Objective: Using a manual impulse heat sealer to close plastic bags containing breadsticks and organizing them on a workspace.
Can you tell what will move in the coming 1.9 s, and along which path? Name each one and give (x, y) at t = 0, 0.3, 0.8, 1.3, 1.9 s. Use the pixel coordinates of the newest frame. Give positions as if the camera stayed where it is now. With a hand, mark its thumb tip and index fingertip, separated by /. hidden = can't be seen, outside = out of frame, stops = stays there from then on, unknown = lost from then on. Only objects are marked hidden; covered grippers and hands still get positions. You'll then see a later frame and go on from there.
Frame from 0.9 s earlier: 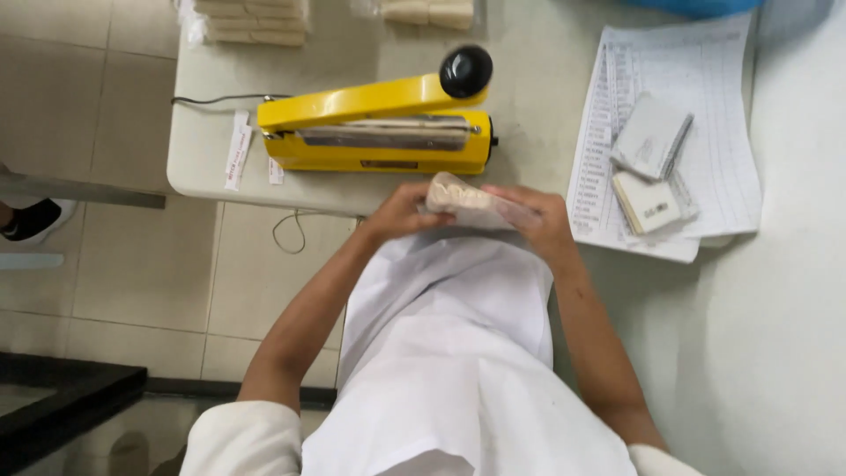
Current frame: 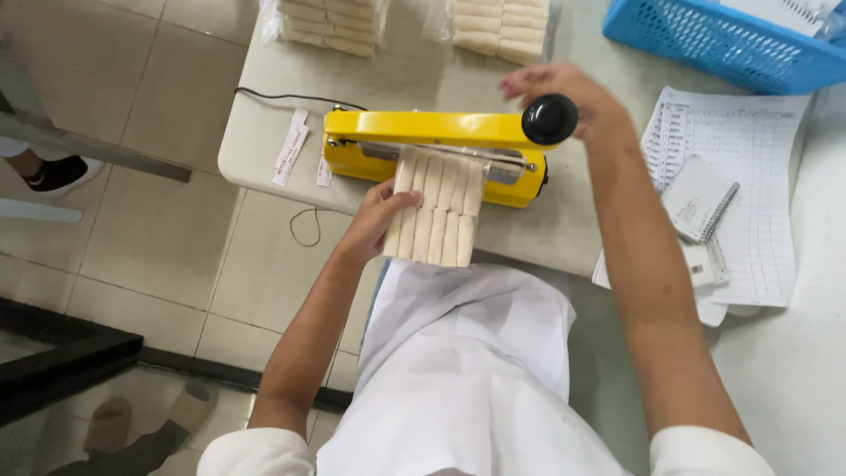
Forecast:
clear plastic bag of breadsticks: (435, 208) (437, 204) (438, 205) (435, 211) (475, 208)
yellow heat sealer lever with black knob: (447, 128) (443, 130) (438, 138) (437, 143) (457, 127)
left hand: (422, 194)/(421, 185) (424, 190)/(421, 182) (426, 188)/(424, 182) (425, 192)/(422, 183) (449, 232)/(458, 198)
right hand: (516, 76)/(504, 88) (505, 104)/(527, 125) (527, 128)/(529, 151) (526, 127)/(526, 147) (508, 210)/(508, 211)

